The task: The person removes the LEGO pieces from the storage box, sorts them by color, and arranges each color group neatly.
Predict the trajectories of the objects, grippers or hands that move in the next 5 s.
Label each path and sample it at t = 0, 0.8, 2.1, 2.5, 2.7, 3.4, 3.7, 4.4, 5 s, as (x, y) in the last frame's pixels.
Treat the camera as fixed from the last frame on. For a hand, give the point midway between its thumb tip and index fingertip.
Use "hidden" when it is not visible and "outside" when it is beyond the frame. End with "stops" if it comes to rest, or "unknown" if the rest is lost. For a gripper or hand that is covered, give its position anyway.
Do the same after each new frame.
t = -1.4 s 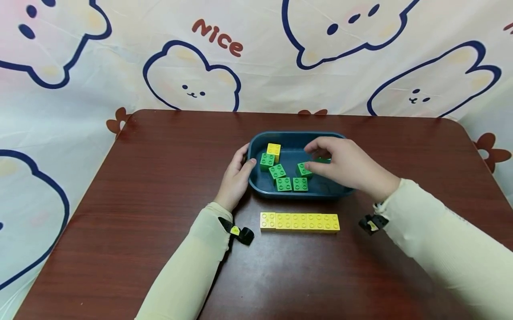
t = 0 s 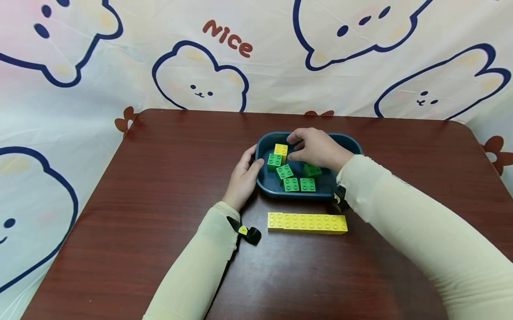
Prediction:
yellow square LEGO brick: (281, 151) (280, 151) (301, 150) (309, 150) (313, 154) (329, 174) (340, 187) (362, 212) (360, 221)
right hand: (283, 150) (277, 152) (301, 149) (308, 149) (313, 152) (330, 173) (342, 187) (361, 214) (359, 221)

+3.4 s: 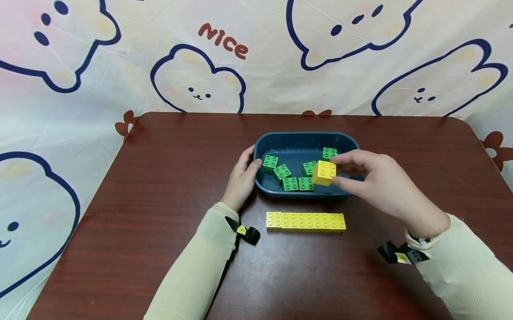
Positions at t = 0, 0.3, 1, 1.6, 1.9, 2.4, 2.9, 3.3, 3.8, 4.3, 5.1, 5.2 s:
yellow square LEGO brick: (324, 172) (335, 185) (358, 209) (358, 217) (356, 219) (355, 220) (351, 220) stops
right hand: (326, 172) (338, 186) (357, 212) (356, 219) (351, 221) (350, 223) (352, 220) (347, 194) (319, 171) (312, 167) stops

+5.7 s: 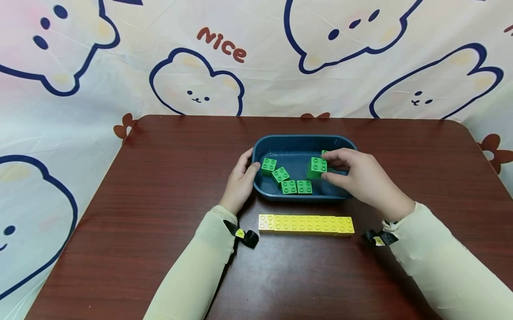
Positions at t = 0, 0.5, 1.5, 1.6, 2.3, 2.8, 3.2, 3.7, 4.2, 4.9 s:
green square LEGO brick: (317, 167) (319, 175) (315, 211) (314, 215) (302, 236) (298, 241) (288, 250) (273, 258) (268, 259) (266, 261)
right hand: (316, 167) (319, 175) (315, 215) (314, 218) (304, 239) (299, 245) (287, 253) (271, 260) stops

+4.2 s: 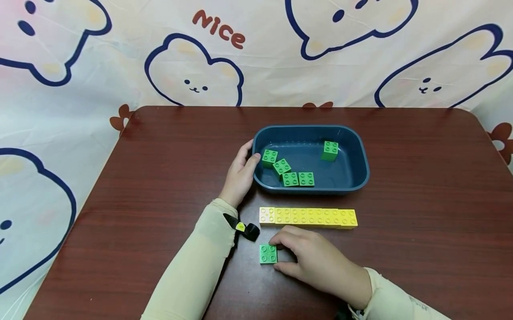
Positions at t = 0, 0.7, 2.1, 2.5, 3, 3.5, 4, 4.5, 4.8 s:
right hand: (266, 256) (268, 256) (304, 193) (309, 180) (307, 178) (305, 175) stops

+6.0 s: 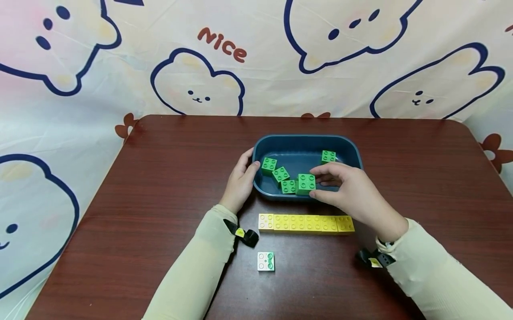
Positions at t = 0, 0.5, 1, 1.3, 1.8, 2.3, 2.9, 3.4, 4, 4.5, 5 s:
green square LEGO brick: (306, 184) (307, 194) (297, 224) (291, 241) (287, 252) (284, 257) (283, 269) stops
right hand: (305, 185) (306, 196) (295, 226) (289, 243) (284, 254) (280, 259) (280, 270) (280, 272) (284, 268) (291, 258) (302, 221)

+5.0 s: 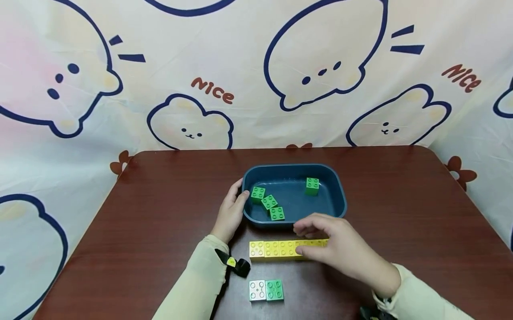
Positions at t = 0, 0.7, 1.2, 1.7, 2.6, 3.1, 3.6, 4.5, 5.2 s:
green square LEGO brick: (277, 213) (277, 213) (277, 213) (277, 214) (277, 212) (279, 210) (282, 205) (291, 216) (293, 242)
right hand: (288, 241) (284, 213) (279, 212) (277, 212) (277, 213) (278, 210) (281, 205) (292, 217) (294, 242)

